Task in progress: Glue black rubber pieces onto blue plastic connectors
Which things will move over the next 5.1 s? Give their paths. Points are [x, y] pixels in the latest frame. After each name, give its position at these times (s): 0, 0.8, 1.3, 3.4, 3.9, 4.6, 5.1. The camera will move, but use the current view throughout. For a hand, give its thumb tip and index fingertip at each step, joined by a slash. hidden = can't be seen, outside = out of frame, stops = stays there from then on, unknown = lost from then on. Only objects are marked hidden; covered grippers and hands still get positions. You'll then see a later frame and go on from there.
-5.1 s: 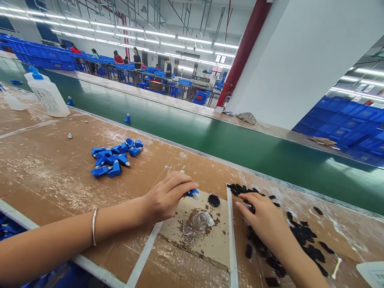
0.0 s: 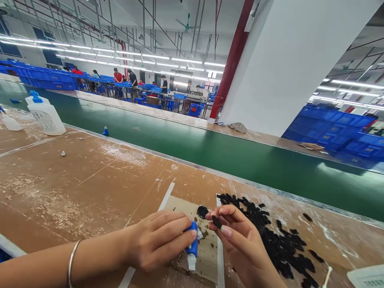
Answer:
black rubber piece: [217, 222] [196, 235] [187, 237] hidden hidden hidden hidden
left hand: [181, 248]/[194, 237] [181, 250]/[184, 245] [173, 248]/[180, 241] outside [137, 189]/[140, 180] [163, 164]/[167, 160] [152, 158]/[149, 150]
right hand: [224, 227]/[221, 213] [200, 244]/[204, 238] [193, 258]/[187, 245] unknown

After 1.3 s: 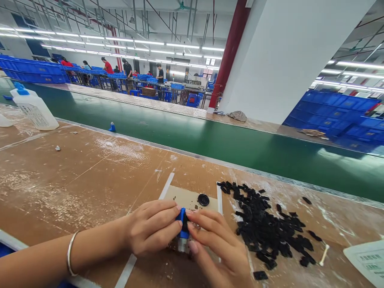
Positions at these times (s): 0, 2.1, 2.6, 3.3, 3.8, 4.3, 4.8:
blue plastic connector: [112, 127] [112, 127] [112, 127] [112, 127] [112, 127] [148, 125] hidden
black rubber piece: hidden hidden hidden [194, 221] [192, 221] [205, 205] [212, 205]
left hand: [172, 235]/[179, 228] outside [133, 180]/[137, 171] [161, 155]/[164, 151] [149, 149]/[146, 142] [156, 131]/[153, 130] [172, 172]/[177, 176]

